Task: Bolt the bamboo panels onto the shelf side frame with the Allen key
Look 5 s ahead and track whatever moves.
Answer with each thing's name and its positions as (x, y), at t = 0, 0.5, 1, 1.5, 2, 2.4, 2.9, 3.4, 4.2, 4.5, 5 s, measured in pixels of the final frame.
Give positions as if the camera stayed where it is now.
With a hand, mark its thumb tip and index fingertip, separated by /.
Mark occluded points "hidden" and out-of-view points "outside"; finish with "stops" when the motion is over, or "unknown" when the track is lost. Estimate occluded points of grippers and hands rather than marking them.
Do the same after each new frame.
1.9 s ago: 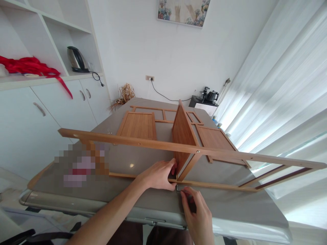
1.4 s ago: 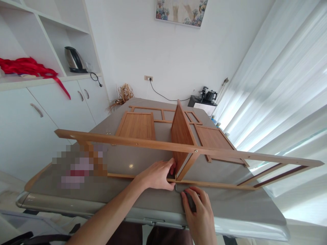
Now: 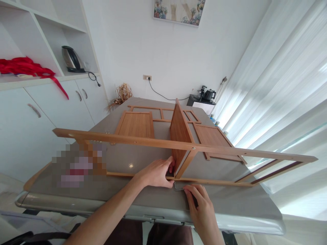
right hand: (188, 190)/(184, 189) (187, 192)/(183, 188) (185, 193)/(179, 187) (185, 194)/(177, 187) (186, 191)/(178, 183) (187, 190)/(184, 189) (188, 190)/(184, 192) (189, 193)/(183, 191) (184, 193)/(177, 187) (185, 192)/(178, 186) (186, 189)/(179, 184)

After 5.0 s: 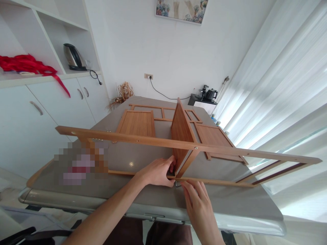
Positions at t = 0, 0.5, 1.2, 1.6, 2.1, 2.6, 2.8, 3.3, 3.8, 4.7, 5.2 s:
right hand: (187, 189)/(180, 184) (189, 190)/(185, 189) (188, 192)/(184, 193) (188, 189)/(183, 190) (187, 189)/(182, 189) (187, 190)/(184, 187) (188, 190)/(185, 190) (186, 189)/(181, 191) (188, 190)/(183, 190) (185, 192)/(179, 188) (187, 192)/(180, 186)

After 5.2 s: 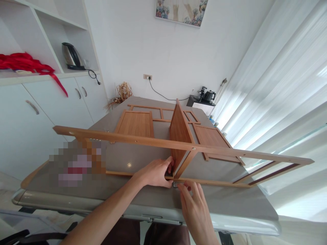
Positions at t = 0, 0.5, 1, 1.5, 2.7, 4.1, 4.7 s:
right hand: (184, 191)/(178, 186) (184, 189)/(181, 188) (184, 188)/(180, 191) (187, 191)/(181, 191) (185, 189)/(181, 190) (184, 189)/(180, 189) (182, 189)/(178, 192)

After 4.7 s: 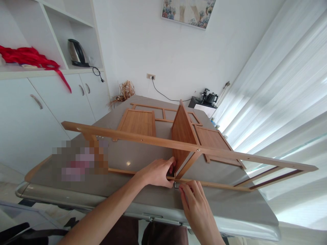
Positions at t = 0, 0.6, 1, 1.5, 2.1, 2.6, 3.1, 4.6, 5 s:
right hand: (183, 190)/(179, 192) (185, 188)/(181, 186) (186, 189)/(182, 190) (187, 191)/(182, 191) (186, 190)/(180, 188) stops

